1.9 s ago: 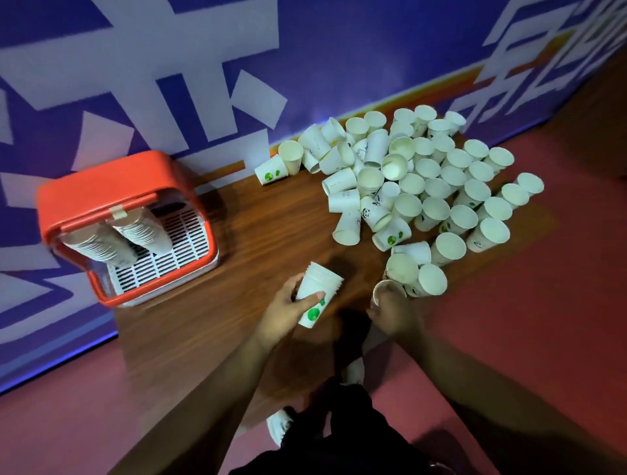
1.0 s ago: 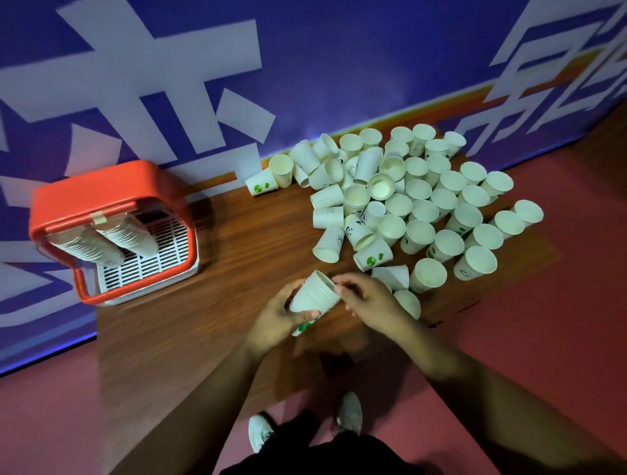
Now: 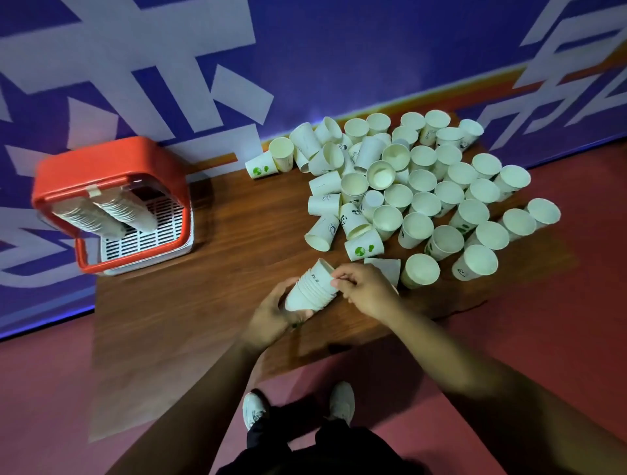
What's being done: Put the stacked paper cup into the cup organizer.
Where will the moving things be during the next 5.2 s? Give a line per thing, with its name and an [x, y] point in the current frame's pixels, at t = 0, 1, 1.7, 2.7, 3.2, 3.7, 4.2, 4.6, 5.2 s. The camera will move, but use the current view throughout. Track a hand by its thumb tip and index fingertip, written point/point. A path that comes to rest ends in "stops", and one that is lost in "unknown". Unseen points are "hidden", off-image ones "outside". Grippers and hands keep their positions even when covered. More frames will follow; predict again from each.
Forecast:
stack of white paper cups: [312, 290] [313, 302] [332, 283] [361, 275] [338, 273] [323, 272] [301, 258] [305, 258] [324, 256]
white paper cup with blue logo: [386, 294] [363, 280] hidden hidden hidden hidden hidden hidden hidden
white paper cup: [420, 271] [420, 271] [423, 267] [371, 264] hidden hidden hidden hidden hidden
plain white paper cup: [385, 270] [385, 270] [385, 270] [385, 270] [388, 271] [336, 262] hidden hidden hidden
paper cup with green logo: [364, 245] [364, 245] [364, 245] [364, 245] [364, 245] [364, 245] [364, 245] [360, 257] [337, 236]
left hand: [311, 314]/[303, 282] [316, 314]/[307, 286] [333, 298]/[325, 269] [362, 292]/[352, 268] [341, 291]/[327, 268] [325, 297]/[313, 266] [298, 282]/[288, 256] [307, 282]/[293, 259] [326, 285]/[312, 260]
right hand: [333, 280]/[330, 278] [376, 286]/[378, 288] [399, 275]/[404, 262] [397, 261]/[393, 259] [402, 277]/[400, 277] [347, 266]/[341, 263] [377, 247]/[383, 252] [376, 256]/[377, 263] [352, 228]/[348, 231]

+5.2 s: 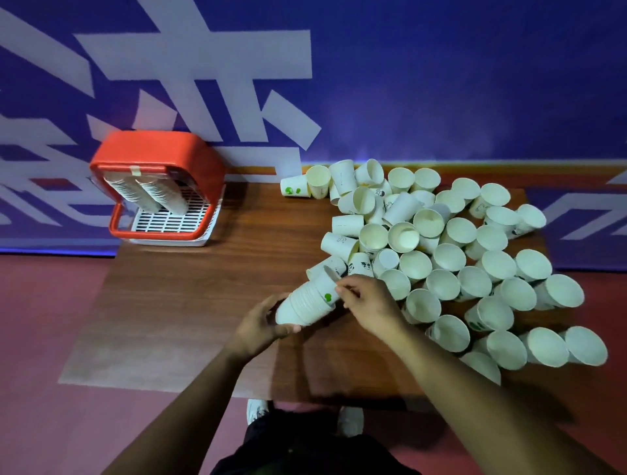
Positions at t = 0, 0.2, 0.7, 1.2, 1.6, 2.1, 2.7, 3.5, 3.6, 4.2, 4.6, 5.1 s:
stack of white paper cups: [306, 303] [291, 296] [257, 285] [254, 280] [254, 286] [298, 288] [289, 287] [262, 279] [242, 276] [187, 284] [185, 264] [172, 254]
white paper cup with blue logo: [326, 268] [326, 268] [320, 271] [321, 270] [304, 263] [319, 283] hidden hidden hidden hidden hidden hidden
white paper cup with faint print: [339, 246] [339, 246] [339, 246] [339, 246] [339, 246] [339, 246] [339, 246] [339, 246] [339, 246] [252, 242] [224, 242] hidden
left hand: [296, 334]/[293, 302] [286, 327]/[281, 296] [251, 312]/[246, 287] [248, 305]/[245, 280] [248, 311]/[245, 285] [289, 315]/[294, 283] [280, 314]/[281, 285] [253, 307]/[251, 282] [235, 302]/[232, 280] [182, 315]/[180, 291] [179, 296]/[183, 268] [178, 284]/[175, 256]
right hand: [338, 288]/[335, 290] [315, 292]/[311, 288] [317, 277]/[327, 264] [320, 278]/[328, 270] [319, 246]/[317, 251] [326, 265]/[321, 271] [356, 276]/[354, 280] [301, 267]/[305, 271] [283, 267]/[292, 254] [229, 243]/[251, 226] [190, 245]/[216, 225] [178, 244]/[191, 225]

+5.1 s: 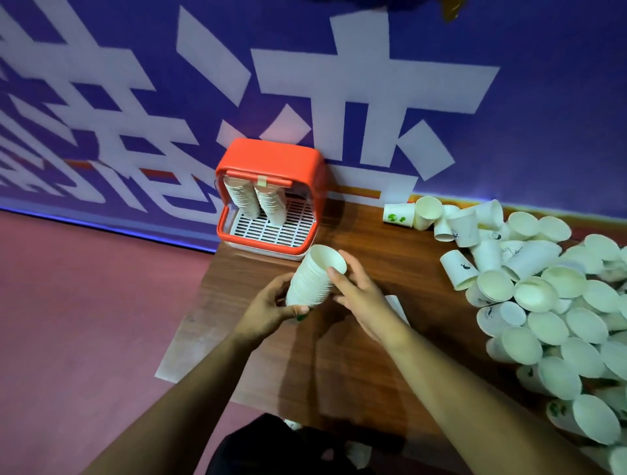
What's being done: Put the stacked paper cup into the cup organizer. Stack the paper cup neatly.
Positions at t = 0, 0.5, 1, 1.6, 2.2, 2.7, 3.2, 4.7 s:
stack of white paper cups: [315, 277] [286, 238] [278, 213] [293, 213] [297, 204] stops
white paper cup with line drawing: [397, 309] [397, 309] [397, 309] [397, 309] [397, 309] [397, 309] [304, 281] [458, 313]
white paper cup: [516, 346] [516, 346] [516, 346] [516, 346] [516, 346] [516, 346] [516, 346] [489, 332]
left hand: [310, 308]/[303, 275] [278, 264]/[277, 236] [265, 227]/[272, 210] [268, 232]/[281, 217] [277, 229]/[288, 209] [277, 254]/[282, 250] [286, 298]/[311, 285] [431, 330]/[423, 303]
right hand: [325, 269]/[333, 249] [273, 258]/[298, 230] [266, 228]/[287, 208] [283, 227]/[304, 222] [294, 230]/[306, 208] [333, 259]/[343, 253] [326, 284]/[332, 297] [510, 345]/[514, 343]

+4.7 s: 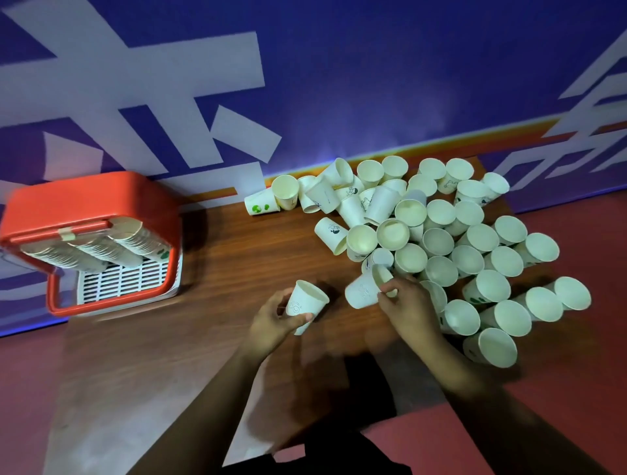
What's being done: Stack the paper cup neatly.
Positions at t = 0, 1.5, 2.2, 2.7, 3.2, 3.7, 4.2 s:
white paper cup with line drawing: [305, 307] [378, 319] [419, 323] [424, 333] [385, 361] [387, 422] [538, 407]
white paper cup with gray drawing: [432, 297] [371, 291] hidden hidden hidden hidden hidden
paper cup with green logo: [458, 318] [458, 318] [458, 315] [424, 303] [379, 324] hidden hidden
white paper cup with dark print: [492, 348] [492, 348] [492, 348] [492, 348] [492, 348] [489, 345] [464, 343]
left hand: [312, 317]/[301, 291] [350, 330]/[348, 299] [376, 335]/[375, 307] [382, 341]/[374, 310] [361, 358]/[363, 320] [364, 378]/[360, 340] [440, 377]/[424, 346]
right hand: [381, 296]/[383, 293] [398, 293]/[395, 291] [443, 336]/[449, 335] [444, 313]/[443, 305] [392, 343]/[387, 337] [481, 389]/[483, 376] [497, 373]/[494, 368]

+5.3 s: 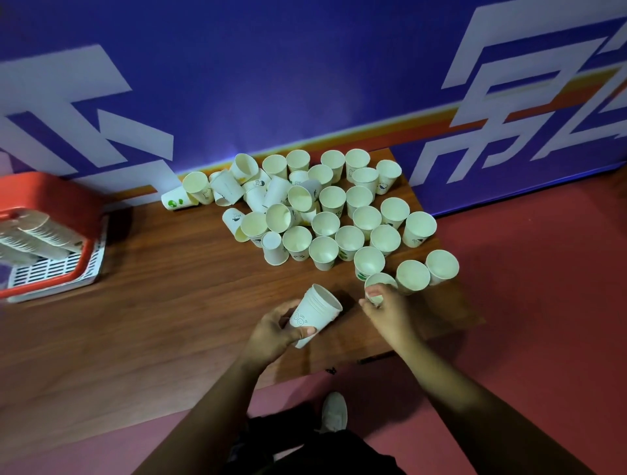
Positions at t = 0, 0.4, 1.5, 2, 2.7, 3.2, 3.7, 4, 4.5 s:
white paper cup with line drawing: [312, 315] [306, 317] [328, 303] [345, 293] [335, 290] [319, 291] [301, 298] [302, 295] [271, 298]
white paper cup with dark print: [380, 288] [364, 290] hidden hidden hidden hidden hidden hidden hidden
white paper cup: [411, 277] [411, 277] [396, 277] hidden hidden hidden hidden hidden hidden
paper cup with green logo: [440, 266] [440, 266] [440, 266] [440, 266] [402, 244] hidden hidden hidden hidden
paper cup with green logo: [369, 262] [369, 262] [369, 262] [369, 262] [369, 262] [365, 261] [358, 279] [328, 265] hidden
left hand: [313, 333]/[308, 304] [307, 333]/[304, 306] [327, 319]/[326, 293] [345, 307]/[343, 281] [335, 300]/[333, 277] [317, 305]/[316, 280] [301, 311]/[299, 289] [303, 308]/[301, 285] [271, 314]/[267, 289]
right hand: [362, 299]/[366, 291] [367, 300]/[367, 300] [400, 287]/[398, 285] [386, 277]/[382, 272] [413, 253]/[412, 252] [365, 268]/[362, 261] [366, 273]/[365, 272] [341, 261]/[339, 259] [322, 263]/[323, 252]

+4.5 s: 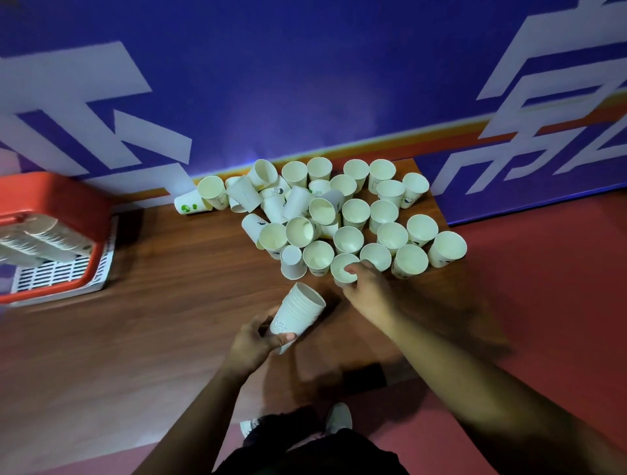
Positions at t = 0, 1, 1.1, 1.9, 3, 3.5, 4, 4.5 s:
white paper cup with line drawing: [292, 321] [247, 313] [251, 310] [272, 312] [312, 315] [328, 306] [329, 305] [350, 295]
white paper cup: [345, 269] [274, 296] hidden hidden hidden hidden hidden hidden
paper cup with green logo: [375, 258] [375, 258] [375, 258] [375, 258] [376, 271] [353, 284] hidden hidden
white paper cup: [409, 261] [409, 261] [409, 261] [409, 261] [409, 261] [409, 261] [411, 267] [382, 271]
left hand: [293, 339]/[288, 311] [244, 329]/[253, 297] [248, 326]/[254, 295] [278, 327]/[272, 305] [315, 329]/[309, 306] [332, 325]/[324, 298] [331, 323]/[323, 298] [353, 313]/[348, 286]
right hand: [346, 285]/[348, 272] [280, 303]/[276, 300] [297, 292]/[294, 287] [333, 270]/[332, 267] [381, 279]/[378, 278] [364, 291]/[358, 288] [412, 277]/[411, 277] [395, 277]/[390, 274]

